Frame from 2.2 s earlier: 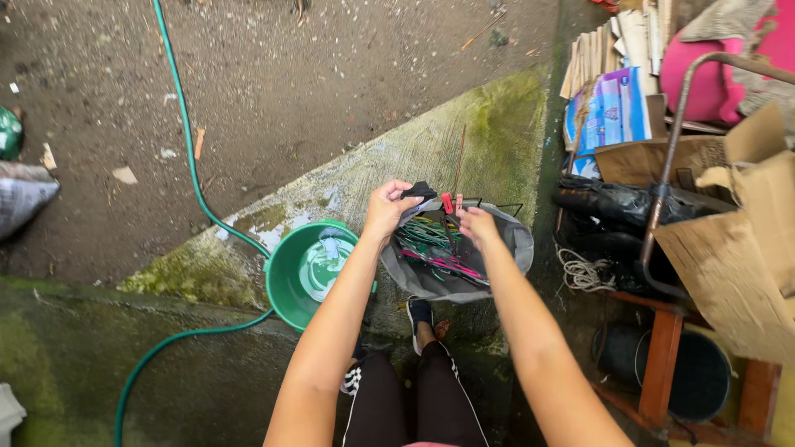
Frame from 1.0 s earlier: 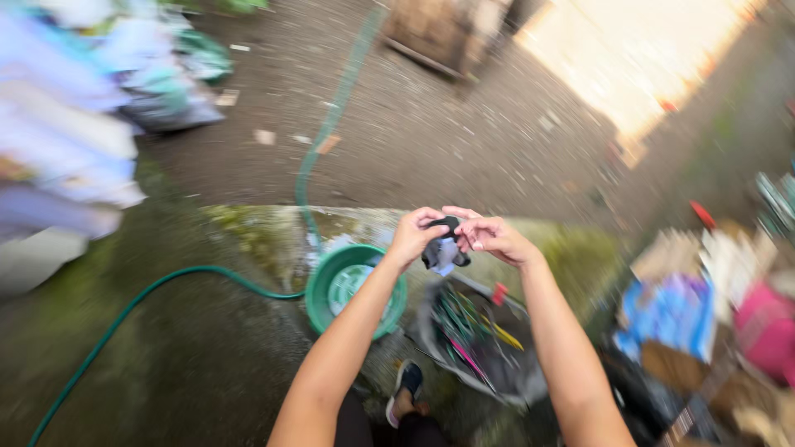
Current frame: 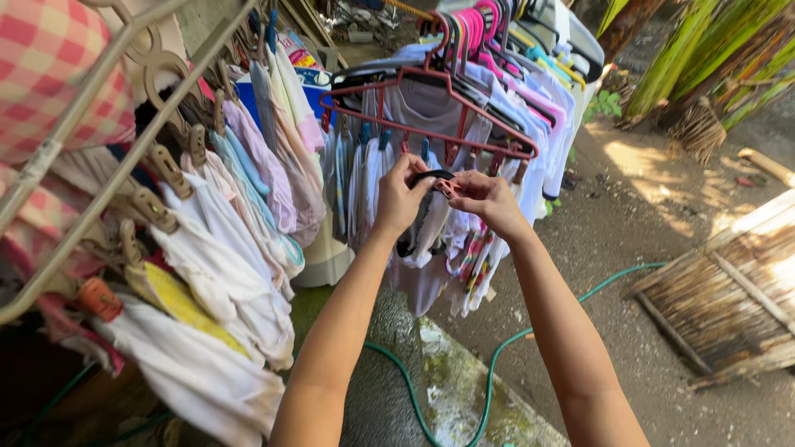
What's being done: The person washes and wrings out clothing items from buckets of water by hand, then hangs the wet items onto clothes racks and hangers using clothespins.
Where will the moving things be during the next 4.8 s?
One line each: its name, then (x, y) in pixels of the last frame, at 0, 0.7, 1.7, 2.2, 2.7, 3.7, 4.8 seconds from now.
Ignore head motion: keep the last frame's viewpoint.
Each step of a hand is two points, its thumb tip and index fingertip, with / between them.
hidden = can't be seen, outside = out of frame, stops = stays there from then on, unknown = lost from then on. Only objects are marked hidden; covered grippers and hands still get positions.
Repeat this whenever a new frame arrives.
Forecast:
black and grey socks: (422, 211) (410, 172) (410, 190) (405, 199) (410, 182) hidden hidden
small pink clothespin: (445, 187) (426, 109) (414, 134) (408, 144) (402, 118) stops
left hand: (431, 180)/(424, 173) (407, 130)/(406, 125) (407, 146)/(411, 151) (400, 153)/(412, 154) (404, 134)/(406, 132) outside outside
right hand: (453, 203)/(449, 188) (436, 131)/(443, 116) (425, 141)/(433, 136) (423, 162)/(428, 144) (440, 160)/(430, 131) outside outside

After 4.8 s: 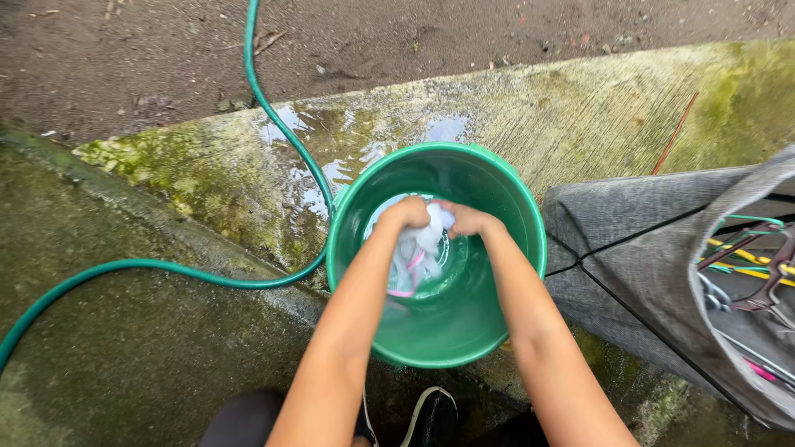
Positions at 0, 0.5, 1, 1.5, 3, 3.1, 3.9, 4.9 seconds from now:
white sock: (435, 223) (460, 172) (506, 147) hidden hidden hidden hidden hidden
white mesh laundry bag with pink zipper: (415, 252) (429, 189) (447, 176) hidden hidden hidden hidden hidden
left hand: (424, 220)/(424, 218) (406, 149)/(427, 165) (425, 143)/(448, 129) unknown
right hand: (450, 234)/(436, 202) (462, 170)/(453, 149) (476, 140)/(486, 132) unknown

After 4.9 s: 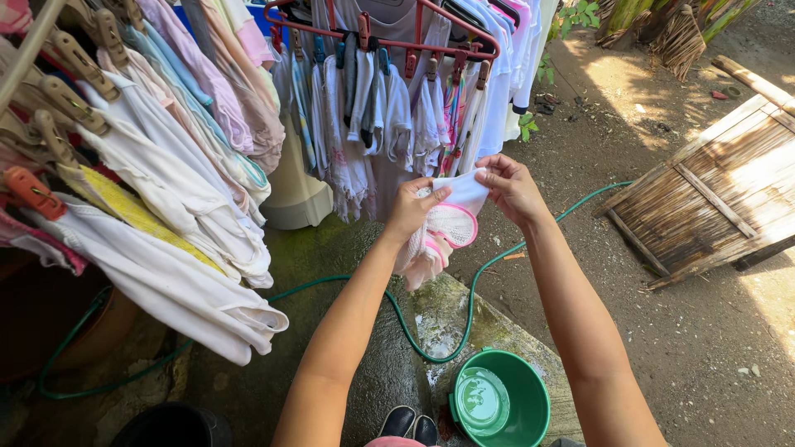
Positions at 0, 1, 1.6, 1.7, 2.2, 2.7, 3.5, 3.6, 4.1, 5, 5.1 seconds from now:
white sock: (460, 191) (467, 173) (271, 33) (244, 22) (177, 39) outside outside outside outside stops
white mesh laundry bag with pink zipper: (435, 245) (457, 232) (282, 144) (271, 152) (210, 177) (230, 112) (214, 131) (201, 135) (256, 130) (344, 246) (336, 261)
left hand: (449, 190)/(451, 186) (472, 172)/(472, 170) (267, 32)/(263, 11) (233, 13)/outside (142, 29)/(171, 14) outside outside outside outside (320, 210)/(302, 191) (296, 229)/(288, 207)
right hand: (481, 173)/(479, 165) (490, 161)/(486, 150) outside outside outside outside outside outside (260, 48)/(246, 25) (393, 132)/(374, 128) (387, 128)/(370, 129)

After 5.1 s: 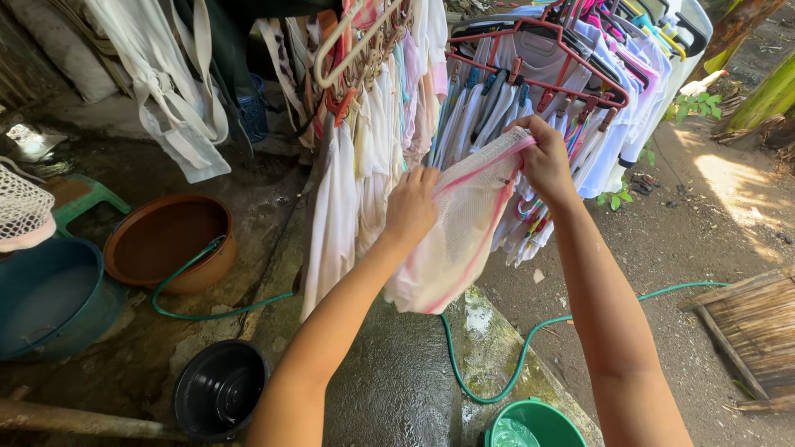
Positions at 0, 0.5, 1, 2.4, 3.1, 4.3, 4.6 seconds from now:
white mesh laundry bag with pink zipper: (453, 230) (507, 249) (593, 339) outside outside (572, 337) (556, 302)
large red clothespin: hidden hidden hidden outside outside (760, 359) (732, 301)
left hand: (432, 197)/(433, 179) (434, 236)/(436, 234) (490, 256)/(488, 254) outside outside (492, 287)/(478, 280) (490, 249)/(498, 245)
right hand: (523, 139)/(510, 137) (643, 197)/(623, 184) (744, 384)/(740, 371) outside outside (721, 351)/(741, 365) (697, 299)/(714, 303)

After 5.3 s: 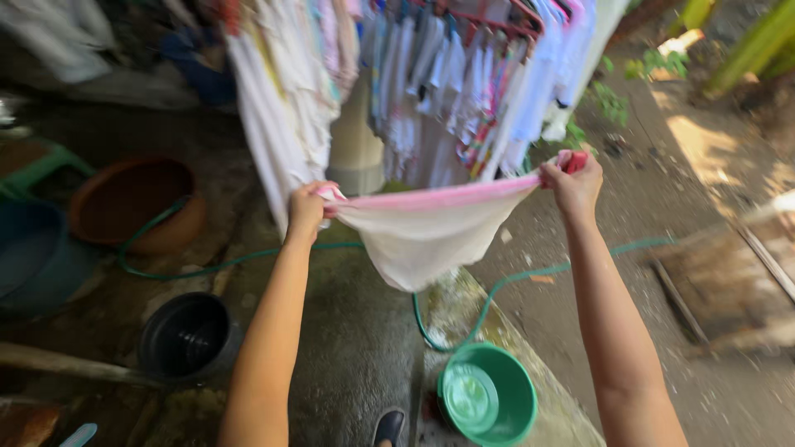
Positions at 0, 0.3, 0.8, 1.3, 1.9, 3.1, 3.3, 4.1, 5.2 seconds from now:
white mesh laundry bag with pink zipper: (429, 232) (372, 230) (214, 230) (77, 170) outside outside outside outside outside
large red clothespin: (575, 161) (498, 121) (236, 89) outside outside outside outside hidden hidden
left hand: (324, 198)/(336, 187) (260, 201)/(243, 193) (203, 155)/(198, 140) (28, 34)/(31, 19) unknown
right hand: (547, 163)/(563, 162) (468, 135)/(472, 125) (222, 117)/(246, 100) outside outside outside outside unknown

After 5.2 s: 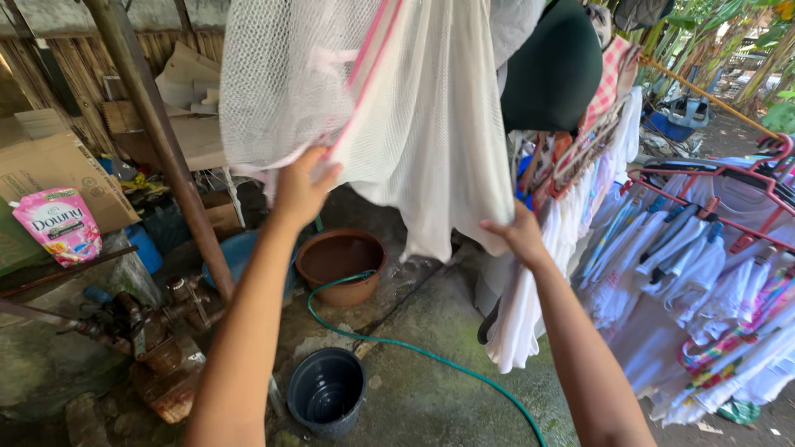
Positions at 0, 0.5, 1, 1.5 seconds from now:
left hand: (338, 170)/(325, 151) (485, 279)/(488, 240) outside outside
right hand: (482, 224)/(491, 203) (542, 359)/(560, 325) outside outside

